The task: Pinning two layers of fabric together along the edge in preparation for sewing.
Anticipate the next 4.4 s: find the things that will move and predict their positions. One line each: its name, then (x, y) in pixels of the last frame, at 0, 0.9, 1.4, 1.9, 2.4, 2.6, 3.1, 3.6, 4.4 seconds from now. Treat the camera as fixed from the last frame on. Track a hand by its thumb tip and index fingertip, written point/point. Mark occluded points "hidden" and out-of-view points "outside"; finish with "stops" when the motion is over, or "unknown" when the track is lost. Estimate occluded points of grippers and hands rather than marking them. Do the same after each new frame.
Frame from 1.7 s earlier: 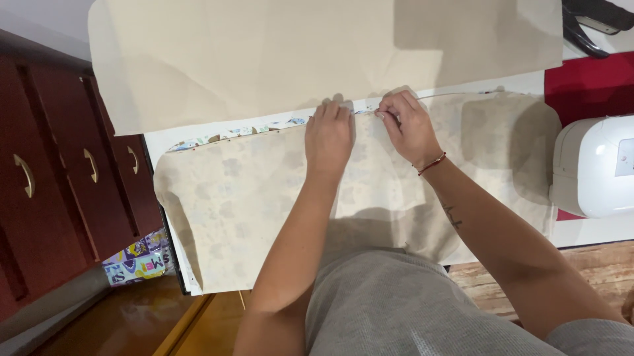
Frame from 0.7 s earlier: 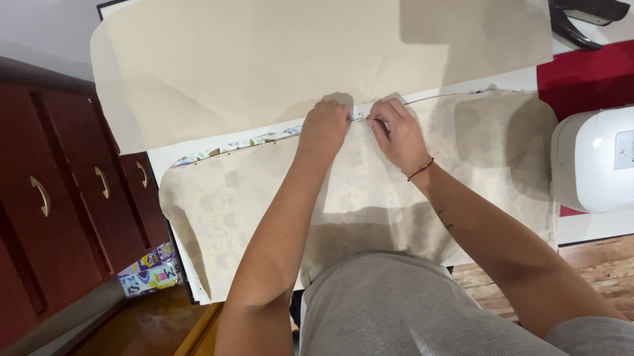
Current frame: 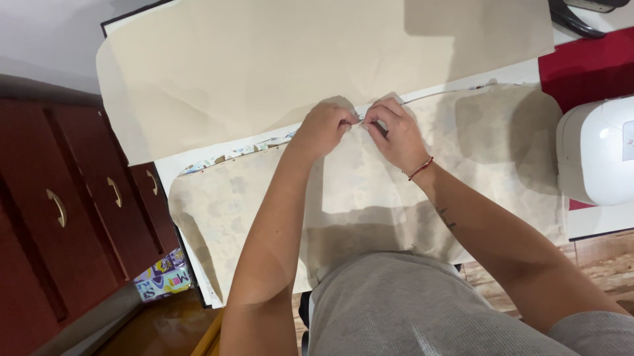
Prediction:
cream fabric layered over printed fabric: (365, 188) (365, 188) (365, 189) (366, 189) (364, 188) (357, 194) (351, 191) (351, 207) (334, 208)
small sewing pin: (359, 123) (360, 124) (359, 125) (356, 131) (344, 126) (344, 126) hidden hidden hidden
left hand: (352, 126)/(356, 125) (346, 133)/(353, 129) (346, 131)/(353, 130) (349, 132)/(355, 129) (321, 131)/(327, 118) (253, 159)/(252, 147) (241, 239)/(215, 225) (214, 301)/(198, 298) (161, 299)/(167, 300)
right hand: (367, 122)/(369, 123) (368, 124)/(369, 122) (366, 126)/(366, 123) (360, 132)/(362, 128) (367, 132)/(363, 124) (372, 154)/(363, 137) (370, 226)/(361, 195) (372, 228)/(363, 198) (345, 246)/(335, 214)

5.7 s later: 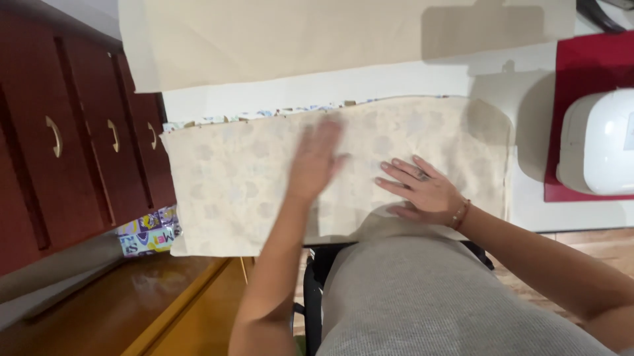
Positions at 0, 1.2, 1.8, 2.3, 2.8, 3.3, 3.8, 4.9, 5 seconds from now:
left hand: (346, 154)/(342, 124) (370, 110)/(366, 112) (374, 107)/(372, 108) (371, 106)/(368, 107) (355, 113)/(354, 114) (361, 113)/(359, 113) (358, 121)/(360, 115) (365, 140)/(357, 111) (369, 139)/(357, 111)
right hand: (389, 210)/(375, 181) (398, 103)/(398, 108) (394, 110)/(396, 105) (391, 108)/(394, 104) (390, 101)/(394, 104) (391, 106)/(393, 107) (397, 113)/(395, 111) stops

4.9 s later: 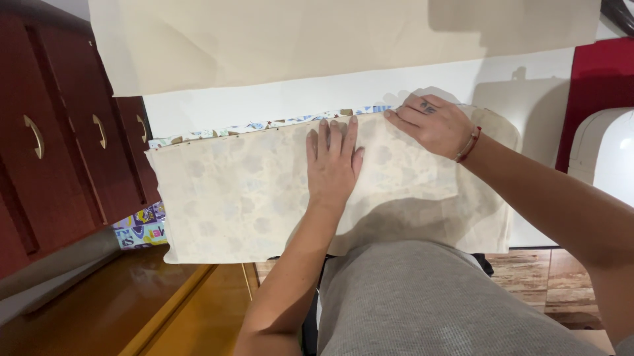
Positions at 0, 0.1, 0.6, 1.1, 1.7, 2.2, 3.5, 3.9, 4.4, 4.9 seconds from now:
left hand: (363, 149)/(354, 118) (367, 148)/(355, 118) (383, 148)/(363, 115) (387, 145)/(371, 114) (366, 135)/(362, 110) (374, 140)/(367, 115) (390, 146)/(379, 112) (396, 145)/(388, 112) (398, 143)/(381, 110) (396, 144)/(375, 110)
right hand: (399, 124)/(392, 116) (400, 122)/(392, 116) (400, 122)/(391, 113) (392, 114)/(395, 111) (392, 101)/(391, 107) (399, 108)/(390, 114) (523, 187)/(523, 177) outside unknown

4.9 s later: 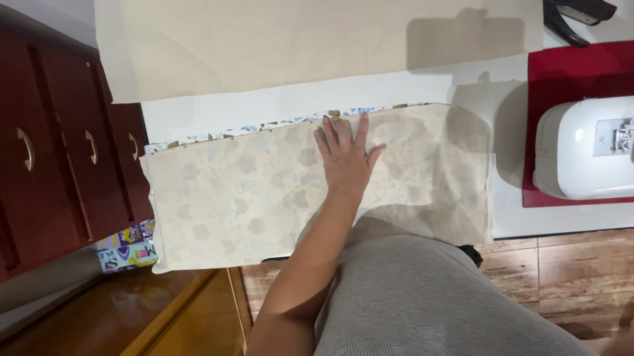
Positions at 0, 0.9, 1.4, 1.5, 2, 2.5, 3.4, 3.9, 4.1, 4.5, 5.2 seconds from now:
cream fabric layered over printed fabric: (321, 186) (321, 186) (317, 187) (318, 188) (321, 187) (325, 187) (335, 186) (333, 186) (329, 184) (333, 185) (335, 184)
left hand: (383, 146)/(363, 115) (339, 121)/(339, 120) (344, 118)/(341, 118) (345, 118)/(343, 119) (348, 119)/(347, 120) (347, 123)/(350, 117) (350, 124)/(354, 124) (353, 124)/(357, 124) (340, 119)/(345, 114) (377, 115)/(381, 108) (388, 108)/(388, 109)

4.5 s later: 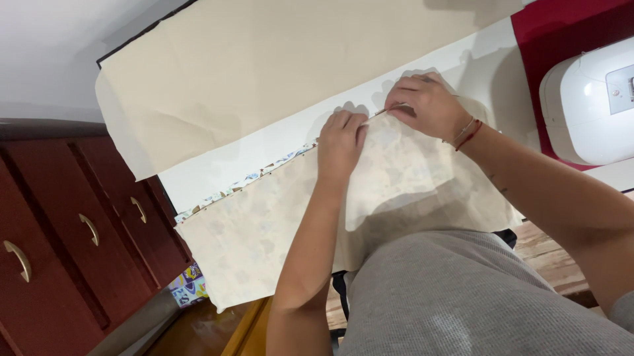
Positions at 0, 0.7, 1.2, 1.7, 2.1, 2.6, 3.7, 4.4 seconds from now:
left hand: (363, 127)/(364, 121) (373, 117)/(373, 117) (373, 117)/(372, 118) (364, 129)/(368, 123) (361, 144)/(367, 128) (386, 156)/(366, 128) (415, 145)/(385, 115) (414, 151)/(385, 120)
right hand: (391, 110)/(391, 106) (389, 112)/(395, 107) (387, 114)/(391, 110) (395, 119)/(393, 116) (400, 121)/(395, 118) (404, 125)/(394, 119) (418, 130)/(401, 123) (403, 125)/(385, 120)

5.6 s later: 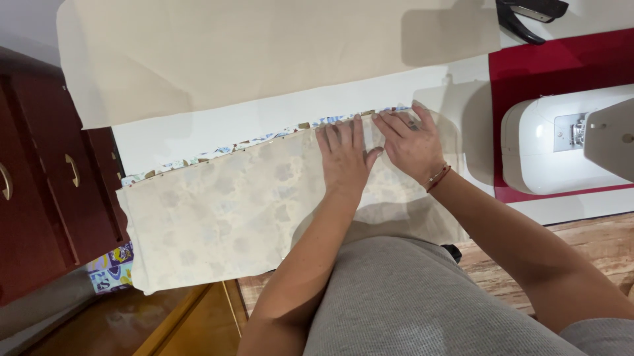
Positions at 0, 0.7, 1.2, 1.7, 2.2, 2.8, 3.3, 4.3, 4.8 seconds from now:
left hand: (382, 150)/(355, 118) (377, 151)/(366, 118) (373, 153)/(363, 120) (385, 152)/(365, 122) (380, 153)/(361, 124) (351, 120)/(348, 121) (351, 118)/(349, 119) (354, 122)/(355, 119) (352, 126)/(356, 124)
right hand: (388, 131)/(373, 117) (614, 201)/(617, 204) unknown

